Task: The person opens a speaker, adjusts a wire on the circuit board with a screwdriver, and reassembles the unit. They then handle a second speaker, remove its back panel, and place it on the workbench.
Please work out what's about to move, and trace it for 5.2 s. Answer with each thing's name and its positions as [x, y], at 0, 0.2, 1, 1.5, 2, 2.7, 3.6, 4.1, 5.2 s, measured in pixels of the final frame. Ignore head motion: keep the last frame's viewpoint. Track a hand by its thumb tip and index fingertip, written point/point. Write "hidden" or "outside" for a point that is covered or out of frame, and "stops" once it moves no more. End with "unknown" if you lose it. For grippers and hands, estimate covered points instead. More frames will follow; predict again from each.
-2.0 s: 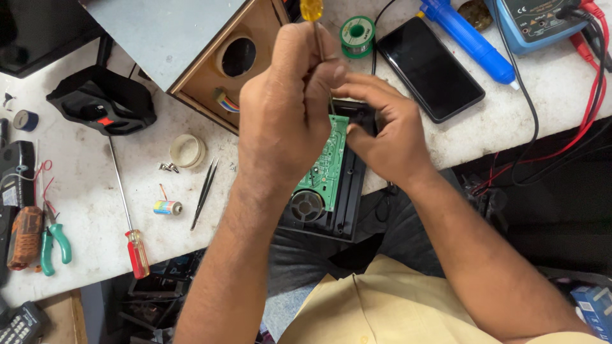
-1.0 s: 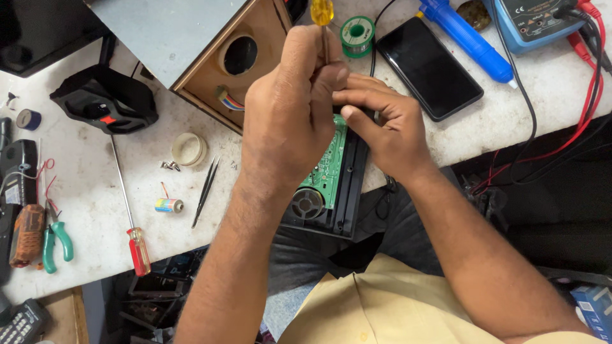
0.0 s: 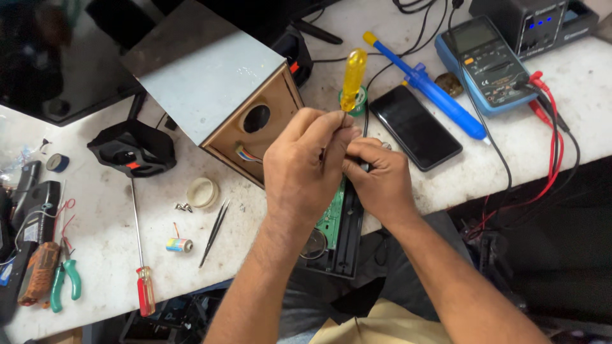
yellow-handled screwdriver: [346, 113] [337, 112] [336, 115] [354, 98] [349, 93] [341, 86] [354, 96] hidden outside
black speaker panel with circuit board: [333, 215] [332, 214] [333, 217] [335, 217] [333, 217] [334, 212] [334, 215] [336, 218] [320, 204]
left hand: [352, 130]/[344, 116] [343, 127]/[345, 103] [345, 132]/[339, 114] [362, 78]/outside [363, 71]/outside [385, 66]/outside [388, 76]/[396, 9] [393, 79]/[403, 17] [91, 213]/outside
right hand: [339, 163]/[339, 149] [339, 161]/[339, 150] [337, 156]/[336, 149] [342, 151]/[345, 153] [324, 200]/[343, 155] [318, 214]/[343, 154] [320, 209]/[346, 152] [322, 209]/[345, 150] [313, 208]/[330, 156]

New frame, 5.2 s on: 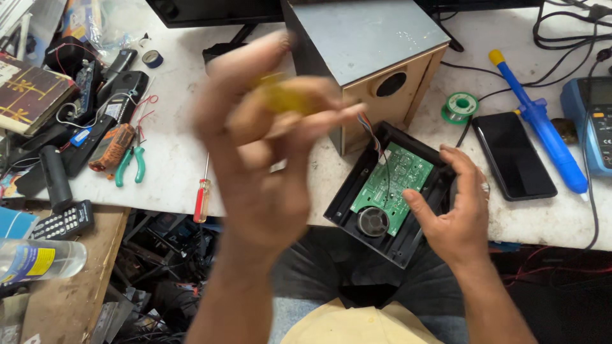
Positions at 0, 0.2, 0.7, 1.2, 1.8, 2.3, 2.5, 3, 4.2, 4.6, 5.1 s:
yellow-handled screwdriver: [285, 100] [257, 152] [252, 150] [239, 154] [281, 140] [325, 147] [375, 154] [412, 166] [398, 179] [407, 179] [399, 182]
left hand: [330, 117]/[290, 73] [256, 147]/[214, 125] [250, 147]/[208, 126] [229, 147]/[163, 132] [270, 131]/[169, 92] [327, 130]/[201, 87] [380, 146]/[293, 88] [420, 170]/[420, 134] [398, 179]/[420, 153] [417, 192]/[427, 152] [406, 178]/[415, 138]
right hand: [406, 192]/[445, 154] [397, 187]/[422, 157] [337, 191]/[344, 171] [329, 172]/[335, 167] [404, 175]/[407, 169] [406, 179]/[408, 173] [398, 193]/[397, 178] [384, 202]/[387, 202] [376, 203]/[374, 190] [384, 205]/[378, 192] [379, 202]/[375, 188]

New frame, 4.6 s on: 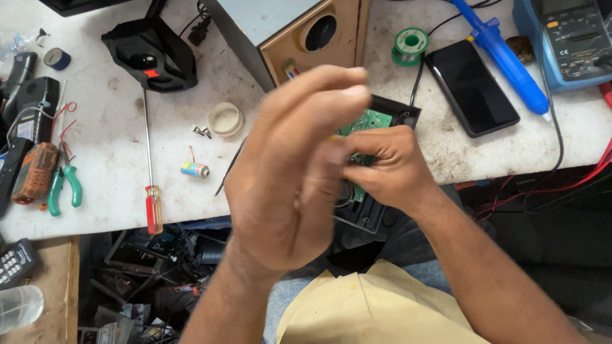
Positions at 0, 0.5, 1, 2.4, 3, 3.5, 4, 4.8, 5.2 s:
yellow-handled screwdriver: [333, 140] [327, 145] [310, 136] [114, 194] [90, 225] [205, 186] [208, 178] [212, 164] [211, 163]
left hand: [350, 153]/[347, 101] [336, 138]/[331, 85] [324, 135]/[311, 87] [71, 195]/outside [49, 257]/outside [175, 167]/[143, 150] unknown
right hand: [340, 170]/[330, 156] [334, 168]/[326, 153] [326, 170]/[322, 154] [293, 157]/[286, 148] [272, 152]/[270, 151] [389, 179]/[399, 165] [436, 180]/[445, 168] [447, 178]/[466, 166] [448, 171]/[467, 158]

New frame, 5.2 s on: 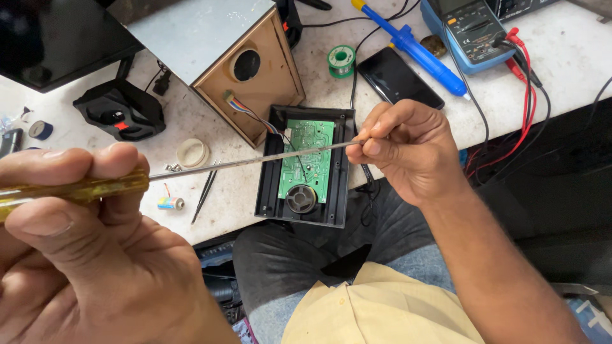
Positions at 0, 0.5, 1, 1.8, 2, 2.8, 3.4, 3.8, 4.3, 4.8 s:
yellow-handled screwdriver: [163, 177] [180, 169] [278, 105] [292, 87] [294, 89] hidden hidden hidden hidden [146, 112]
left hand: [127, 190]/[74, 185] [139, 179]/[72, 170] [282, 99]/[246, 38] [294, 99]/[278, 44] [289, 104]/[287, 50] [342, 98]/[347, 54] [336, 89]/[330, 56] [330, 88]/[329, 39] [332, 84]/[350, 30] [200, 101]/[115, 30]
right hand: [374, 146]/[383, 131] [370, 143]/[379, 128] [320, 150]/[314, 135] [316, 150]/[313, 138] [315, 150]/[312, 137] [318, 142]/[317, 139] [321, 139]/[326, 138] [323, 138]/[327, 140] [323, 134]/[329, 138] [317, 167]/[318, 153]

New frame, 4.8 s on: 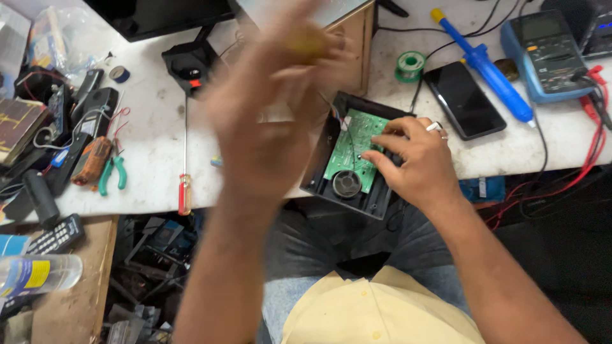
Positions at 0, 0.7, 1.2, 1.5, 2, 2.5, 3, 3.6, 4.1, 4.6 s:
yellow-handled screwdriver: [306, 46] [229, 113] [227, 128] [241, 126] [297, 86] [352, 63] [354, 66] [365, 53] [358, 55] [354, 64]
left hand: [337, 50]/outside [226, 106]/[195, 87] [213, 124]/[146, 110] [226, 124]/[160, 108] [292, 55]/outside [351, 79]/[356, 30] [346, 80]/[362, 26] [352, 63]/[370, 28] [366, 59]/[365, 34] [373, 68]/[357, 30]
right hand: [372, 153]/[377, 140] [345, 162]/[349, 148] [335, 151]/[341, 135] [349, 144]/[352, 137] [356, 144]/[359, 125] [350, 134]/[350, 123] [352, 132]/[350, 121] [352, 129]/[346, 120] [353, 125]/[350, 115] [354, 127]/[355, 122]

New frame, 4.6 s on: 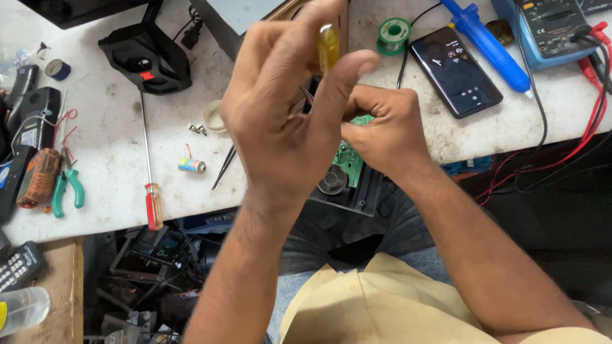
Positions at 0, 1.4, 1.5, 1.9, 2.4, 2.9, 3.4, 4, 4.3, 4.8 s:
yellow-handled screwdriver: [328, 57] [89, 48] [54, 64] [98, 178] stops
black speaker panel with circuit board: [346, 155] [346, 155] [346, 155] [334, 150] [334, 49] [314, 53] [316, 39] [317, 37] [316, 31] [306, 44]
wooden speaker cabinet with grey top: [244, 17] [244, 17] [244, 17] [244, 17] [244, 17] [244, 17] [244, 17] outside stops
left hand: [353, 56]/[328, 5] [138, 101]/[108, 69] [78, 122]/[53, 105] [200, 183]/[193, 142] [309, 112]/[285, 95] [282, 86]/[242, 53] [282, 68]/[239, 30] [284, 56]/outside [282, 54]/outside [269, 48]/[229, 6]
right hand: [335, 121]/[335, 114] [346, 195]/[352, 137] [354, 233]/[353, 171] [395, 178]/[380, 170] [328, 125]/[395, 0] [277, 114]/[369, 2] [279, 103]/outside [279, 101]/outside [284, 94]/outside [336, 23]/outside

